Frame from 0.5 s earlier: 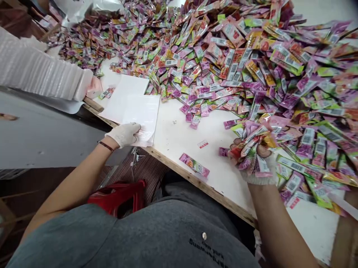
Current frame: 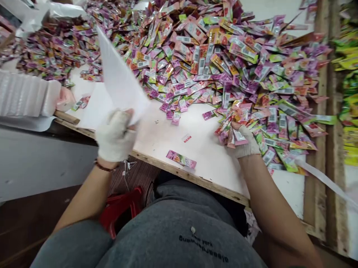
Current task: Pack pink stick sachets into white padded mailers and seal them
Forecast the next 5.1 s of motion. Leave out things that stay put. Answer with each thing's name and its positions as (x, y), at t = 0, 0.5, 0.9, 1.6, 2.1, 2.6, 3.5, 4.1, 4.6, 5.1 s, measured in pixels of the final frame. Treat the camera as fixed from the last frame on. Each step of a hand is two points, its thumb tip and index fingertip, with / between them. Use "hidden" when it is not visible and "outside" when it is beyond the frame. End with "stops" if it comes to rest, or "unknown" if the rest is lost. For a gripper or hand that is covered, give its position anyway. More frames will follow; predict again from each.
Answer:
white padded mailer: (122, 80) (195, 105) (197, 101) (195, 104) (196, 99) (196, 89) (204, 91) (193, 96) (216, 90) hidden
bunch of pink stick sachets: (234, 127) (215, 137) (208, 137) (214, 134) (214, 134) (220, 127) (211, 131) (218, 125) (247, 87) (257, 59)
left hand: (138, 123)/(140, 116) (208, 130)/(206, 134) (206, 123)/(205, 128) (210, 123)/(210, 124) (212, 123)/(210, 126) (210, 123)/(208, 118) (205, 123)/(205, 125) (204, 109)/(201, 112) (226, 68)/(215, 73) unknown
right hand: (228, 122)/(225, 131) (207, 145)/(215, 130) (206, 147)/(206, 134) (206, 142)/(214, 128) (212, 133)/(213, 128) (218, 127)/(222, 120) (208, 137)/(209, 138) (227, 138)/(226, 142) (251, 74)/(257, 88) (264, 57)/(271, 69)

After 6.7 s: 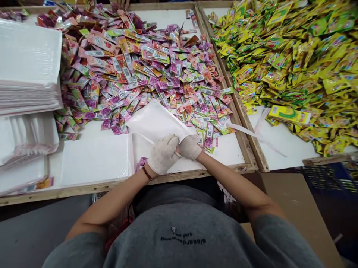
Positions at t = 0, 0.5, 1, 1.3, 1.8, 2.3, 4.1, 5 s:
white padded mailer: (159, 125) (160, 118) (158, 126) (161, 128) (160, 134) (156, 130) (150, 116) (153, 115)
left hand: (175, 145)/(177, 144) (166, 154)/(164, 160) (160, 126)/(158, 128) (168, 123)/(165, 113) (169, 133)/(169, 124) (170, 136)/(170, 129) (167, 122)/(170, 118) (174, 126)/(177, 123)

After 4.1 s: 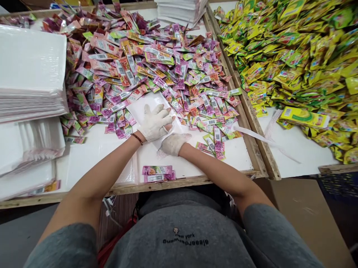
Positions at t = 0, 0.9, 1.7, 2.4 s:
thin adhesive backing strip: hidden (180, 142) (201, 129) (252, 129)
left hand: (171, 125)/(174, 121) (178, 130)/(182, 126) (178, 132)/(181, 124) (161, 152)/(163, 153)
right hand: (158, 146)/(160, 146) (195, 142)/(190, 147) (219, 132)/(216, 136) (187, 136)/(184, 138)

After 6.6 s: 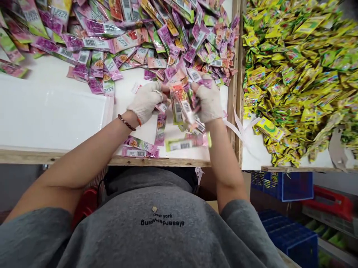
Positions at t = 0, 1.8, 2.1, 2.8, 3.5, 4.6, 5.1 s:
left hand: (169, 97)/(167, 91) (179, 128)/(179, 103) (179, 129)/(179, 104) (177, 130)/(177, 107) (177, 131)/(177, 107) (176, 133)/(178, 108) (145, 73)/(147, 77)

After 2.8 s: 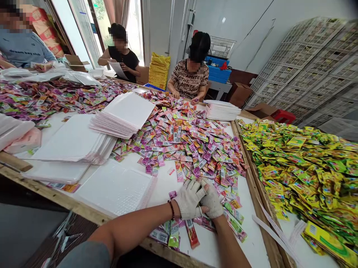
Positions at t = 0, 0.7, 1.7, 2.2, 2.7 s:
handful of pink and green sachets: hidden hidden hidden (226, 186) (236, 202)
left hand: (208, 214)/(207, 188) (208, 215)/(208, 188) (206, 217)/(208, 189) (187, 163)/(187, 165) (201, 185)/(199, 183)
right hand: (199, 188)/(194, 180) (200, 187)/(194, 180) (199, 188)/(195, 185) (225, 181)/(225, 183) (235, 202)/(238, 204)

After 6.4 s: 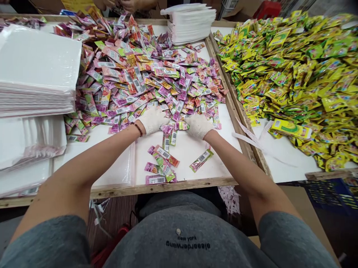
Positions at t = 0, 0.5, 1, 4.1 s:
handful of pink and green sachets: (182, 125) (189, 124) (178, 141) hidden
small bunch of pink sachets: (167, 127) (166, 135) (166, 143) (190, 117)
right hand: (189, 127)/(186, 124) (196, 129)/(191, 123) (180, 141)/(177, 138) unknown

